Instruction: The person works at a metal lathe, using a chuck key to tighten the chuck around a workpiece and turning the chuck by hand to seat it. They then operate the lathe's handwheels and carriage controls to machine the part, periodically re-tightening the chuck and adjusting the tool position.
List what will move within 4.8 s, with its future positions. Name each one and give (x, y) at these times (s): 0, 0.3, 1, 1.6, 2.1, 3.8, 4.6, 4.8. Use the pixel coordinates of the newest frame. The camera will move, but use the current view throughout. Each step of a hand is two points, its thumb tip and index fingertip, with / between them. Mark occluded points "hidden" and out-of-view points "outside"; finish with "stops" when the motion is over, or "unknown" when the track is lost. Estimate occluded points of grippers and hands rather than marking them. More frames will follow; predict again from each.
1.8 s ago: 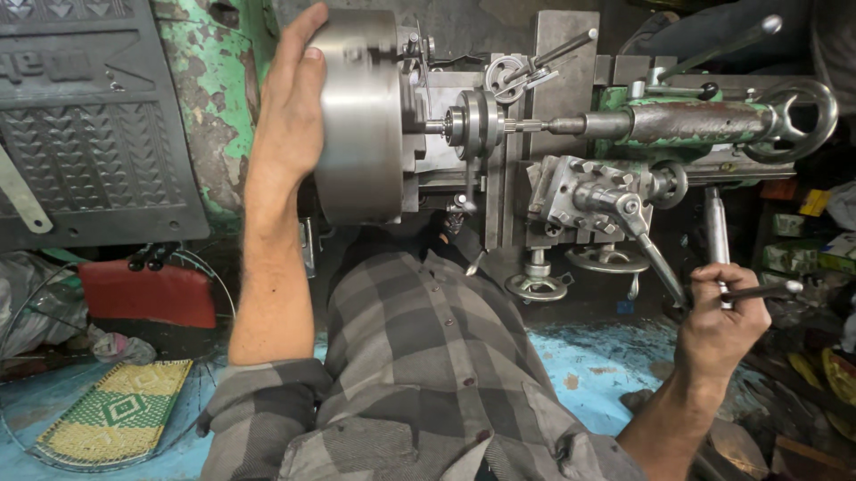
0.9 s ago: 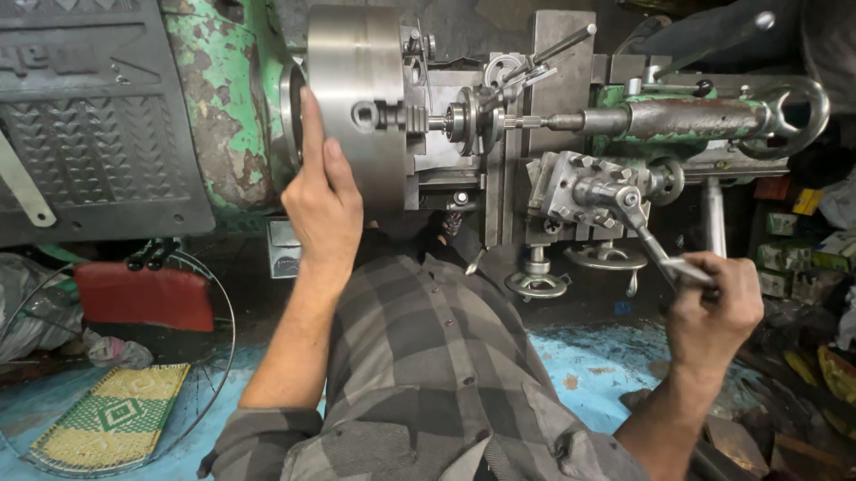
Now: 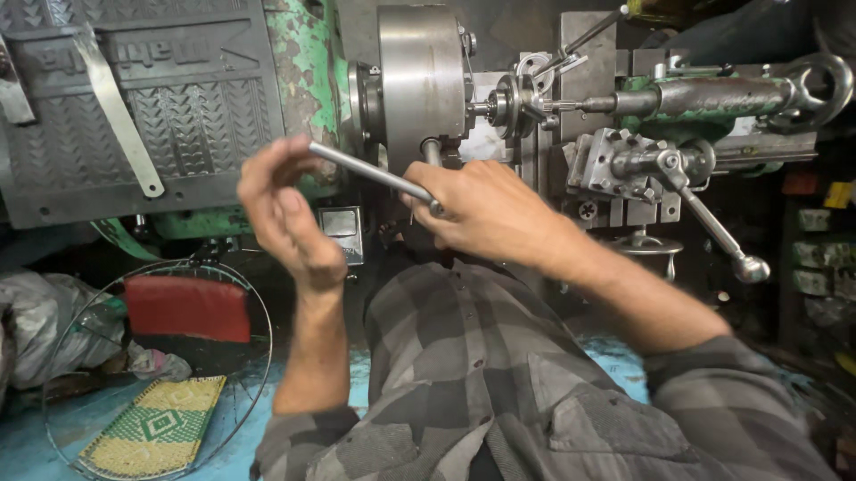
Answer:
steel T-handle chuck key: (435, 198) (443, 233) (441, 295) (440, 277) (459, 316) (842, 259) (751, 241) (754, 243)
small crankshaft with connecting rod: (515, 106) (515, 106) (515, 106) (515, 106) (515, 106) (526, 94) (529, 87) (529, 85)
left hand: (292, 190)/(290, 150) (371, 175)/(394, 176) (377, 348)/(399, 355) (411, 309)/(429, 307) (365, 256)/(327, 241) (394, 70)/(404, 34) (379, 49)/(390, 13) (378, 51)/(389, 16)
right hand: (423, 216)/(421, 195) (464, 270)/(431, 236) (452, 305)/(430, 283) (456, 312)/(431, 289) (473, 325)/(458, 313) (835, 272)/(840, 280) (741, 245)/(752, 256) (740, 242)/(753, 254)

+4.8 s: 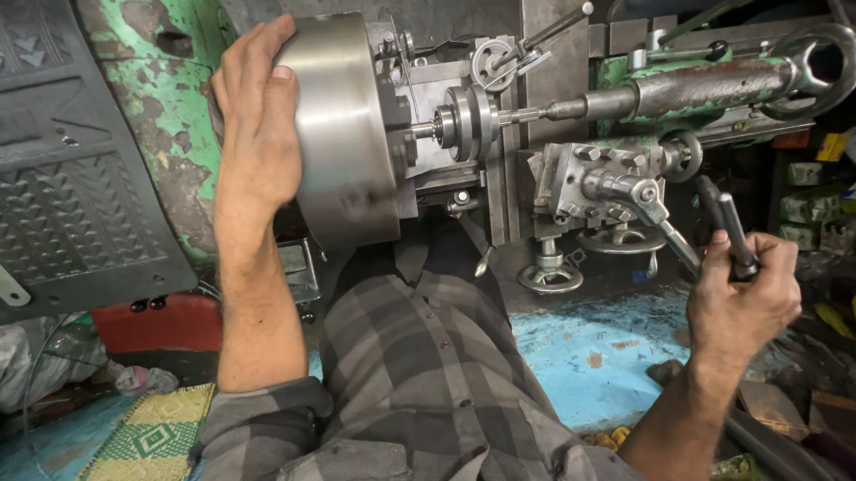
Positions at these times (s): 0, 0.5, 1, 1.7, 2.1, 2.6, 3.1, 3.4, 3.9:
steel T-handle chuck key: (740, 254) (740, 248) (740, 245) (738, 240) (721, 239) (625, 215) (473, 38) (368, 25) (322, 104)
round steel lathe chuck: (342, 130) (337, 129) (337, 131) (337, 132) (341, 123) (343, 117) (338, 98) (341, 106) (341, 205)
small crankshaft with connecting rod: (467, 123) (465, 123) (466, 123) (464, 126) (462, 147) (466, 139) (464, 153) (462, 165) (462, 165)
left hand: (278, 79)/(287, 28) (282, 110)/(261, 55) (339, 248)/(311, 232) (344, 245)/(296, 212) (308, 117)/(276, 88) (341, 209)/(318, 186) (318, 197)/(335, 172) (334, 206)/(327, 180) (362, 106)/(317, 61)
right hand: (724, 252)/(738, 266) (723, 249)/(737, 262) (723, 249)/(737, 261) (720, 251)/(734, 257) (689, 227)/(713, 238) (604, 209)/(616, 214) (456, 67)/(474, 22) (341, 40)/(367, 1) (386, 279)/(370, 209)

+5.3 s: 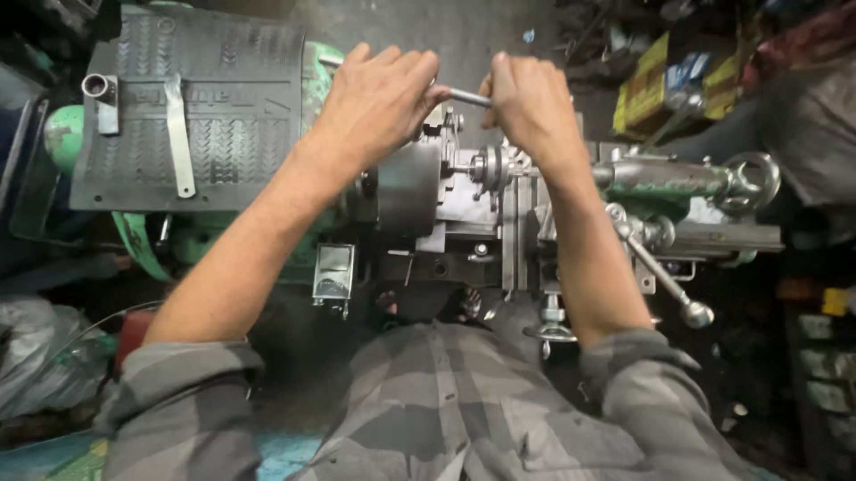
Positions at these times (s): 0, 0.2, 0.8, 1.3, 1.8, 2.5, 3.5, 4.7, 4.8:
steel T-handle chuck key: (435, 94) (431, 90) (431, 79) (430, 96) (432, 180) (462, 233) (414, 284) (407, 336) (407, 305)
round steel lathe chuck: (408, 174) (408, 174) (408, 174) (408, 174) (411, 158) stops
left hand: (450, 89)/(421, 75) (444, 88)/(415, 78) (445, 83)/(421, 69) (448, 99)/(417, 91) (394, 214)/(411, 186) (391, 190)/(370, 158) (352, 291)/(350, 261) unknown
right hand: (509, 50)/(494, 91) (623, 90)/(585, 104) (490, 60)/(492, 91) (489, 45)/(501, 67) (458, 198)/(464, 173) (474, 248)/(454, 231) (433, 338)/(413, 314) (408, 355)/(396, 339) (407, 353)/(396, 337)

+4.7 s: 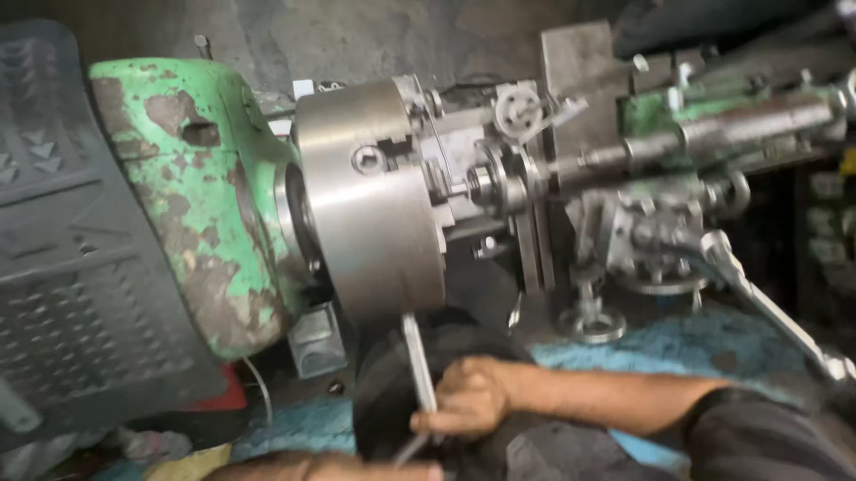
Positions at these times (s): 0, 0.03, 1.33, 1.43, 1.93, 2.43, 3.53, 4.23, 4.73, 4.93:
steel T-handle chuck key: (427, 401) (426, 407) (491, 385) (495, 381) (495, 373) (562, 347) (841, 259) (848, 255) stops
right hand: (434, 423)/(417, 415) (432, 419)/(415, 410) (502, 398)/(482, 381) (507, 392)/(486, 375) (506, 384)/(485, 369) (559, 354)/(561, 337) (835, 308)/(817, 299) (846, 289)/(831, 291) (845, 287)/(836, 283) (844, 284)/(835, 279)

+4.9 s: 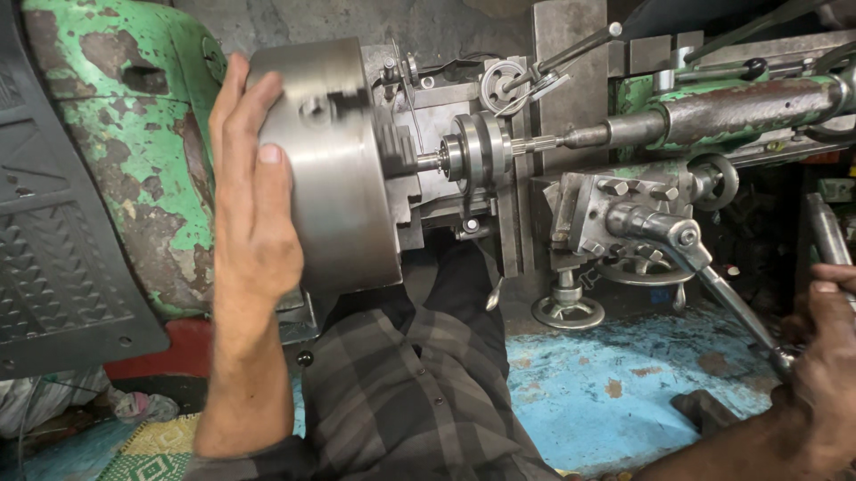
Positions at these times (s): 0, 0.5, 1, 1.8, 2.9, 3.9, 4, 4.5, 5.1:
steel T-handle chuck key: (836, 254) (847, 252) (789, 284) (833, 260) (807, 249) (306, 81) (292, 83) (330, 156) (332, 173)
round steel lathe chuck: (329, 166) (332, 160) (336, 156) (331, 164) (342, 152) (334, 248) stops
small crankshaft with connecting rod: (477, 152) (477, 149) (476, 147) (479, 154) (470, 137) (473, 158) stops
left hand: (265, 149)/(268, 93) (347, 283)/(311, 254) (316, 229)/(254, 186) (310, 254)/(285, 248) (342, 256)/(318, 225) (285, 260)/(241, 243) (281, 219)/(184, 150) (352, 147)/(306, 90) (383, 141)/(319, 89)
right hand: (827, 283)/(819, 278) (818, 283)/(825, 274) (768, 276)/(796, 264) (804, 264)/(819, 259) (777, 239)/(800, 243) (290, 115)/(347, 76) (276, 138)/(335, 72) (426, 210)/(449, 156) (604, 330)/(545, 273)

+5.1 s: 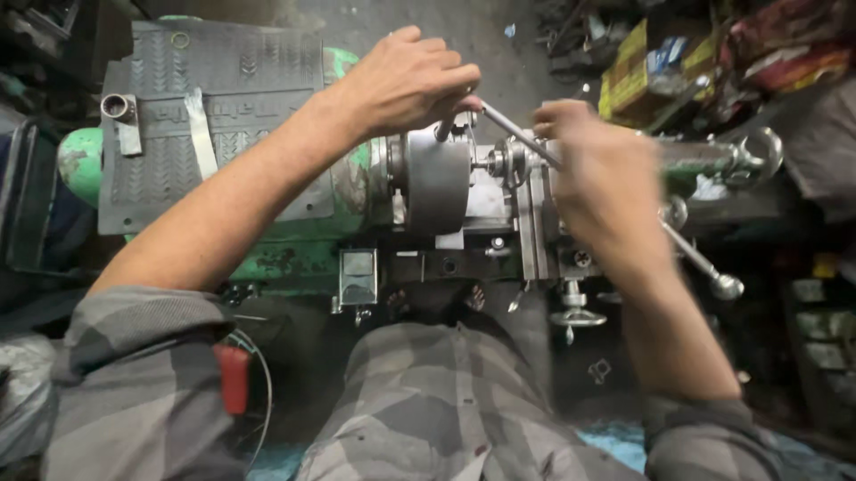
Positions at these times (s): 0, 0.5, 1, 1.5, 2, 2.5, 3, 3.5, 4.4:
steel T-handle chuck key: (465, 104) (469, 105) (476, 105) (476, 100) (473, 250) (509, 246) (463, 242) (451, 259) (457, 274)
round steel lathe chuck: (439, 174) (439, 174) (439, 174) (439, 174) (439, 150) (444, 157) (434, 152) stops
left hand: (479, 110)/(455, 86) (482, 111)/(458, 86) (484, 109)/(456, 85) (487, 107)/(459, 86) (448, 250)/(465, 236) (431, 204)/(405, 174) (406, 223)/(389, 207) (358, 304)/(372, 251) (371, 284)/(405, 281)
right hand: (582, 150)/(556, 123) (557, 94)/(534, 101) (558, 109)/(532, 137) (553, 93)/(531, 140) (489, 270)/(495, 237) (508, 266)/(494, 245) (485, 254)/(451, 234) (492, 299)/(445, 261) (509, 323)/(452, 291)

